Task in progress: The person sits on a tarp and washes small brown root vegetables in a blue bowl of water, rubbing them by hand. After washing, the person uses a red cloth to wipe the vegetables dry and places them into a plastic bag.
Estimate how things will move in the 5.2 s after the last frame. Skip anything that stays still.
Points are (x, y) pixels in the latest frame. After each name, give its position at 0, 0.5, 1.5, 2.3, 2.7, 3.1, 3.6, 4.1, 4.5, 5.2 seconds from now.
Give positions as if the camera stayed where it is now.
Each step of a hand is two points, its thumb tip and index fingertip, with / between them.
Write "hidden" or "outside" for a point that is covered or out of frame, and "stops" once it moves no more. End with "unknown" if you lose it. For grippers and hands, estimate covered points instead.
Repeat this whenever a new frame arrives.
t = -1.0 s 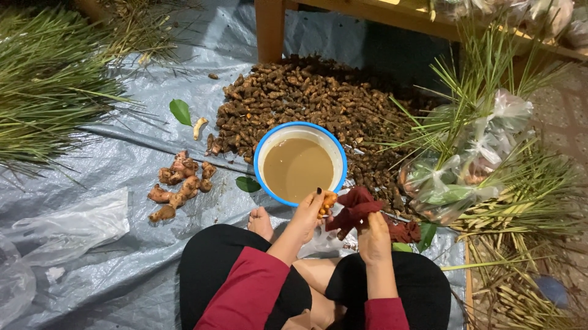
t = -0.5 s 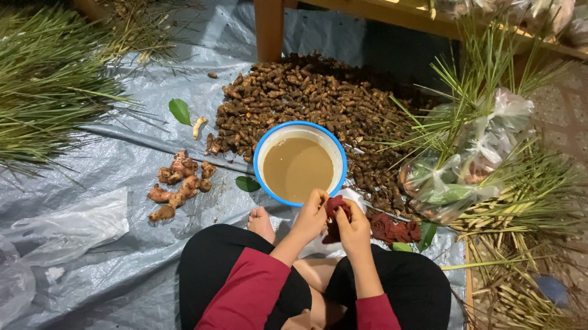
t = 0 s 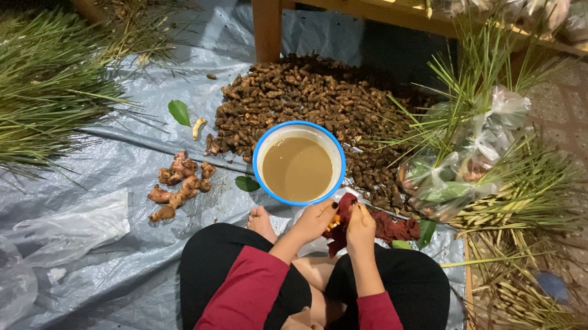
dark red cloth: (343, 223) (384, 210) (382, 218) (382, 218) (356, 224) (387, 219) (363, 214) (345, 191) (351, 199) (335, 212)
washed orange turmeric root: (334, 221) (322, 194) (326, 208) hidden hidden hidden (300, 239) stops
white plastic bag: (317, 240) (317, 240) (335, 215) (333, 210) (332, 208) (342, 217) (309, 242) stops
small muddy brown root: hidden hidden hidden hidden hidden hidden (327, 189) (313, 186) (307, 184) (318, 191)
left hand: (334, 203)/(335, 216) (313, 187)/(317, 191) (321, 213)/(319, 207) (307, 238)/(311, 224) (323, 227)/(322, 215) (328, 210)/(334, 204) (323, 196)/(329, 190) (317, 189)/(324, 180) (311, 188)/(317, 180) (315, 181)/(317, 173)
right hand: (355, 208)/(348, 215) (387, 194)/(392, 190) (342, 209)/(347, 212) (334, 233)/(335, 238) (346, 220)/(351, 215) (407, 200)/(403, 203) (363, 191)/(365, 186) (343, 180)/(353, 181) (342, 178)/(345, 177) (325, 191)/(321, 187)

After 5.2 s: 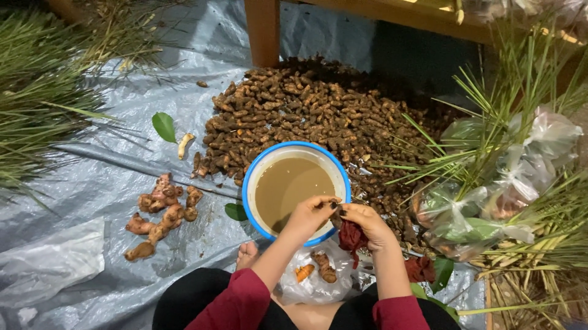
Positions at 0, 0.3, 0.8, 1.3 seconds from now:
dark red cloth: (352, 237) (346, 226) (330, 212) (320, 221)
small muddy brown root: (334, 213) (299, 192) (303, 201) hidden
left hand: (332, 205)/(335, 195) (302, 189)/(304, 182) (303, 204)/(304, 200) (302, 213)/(303, 211)
right hand: (342, 212)/(338, 207) (338, 208)/(343, 197) (325, 202)/(329, 201) (322, 212)/(324, 211)

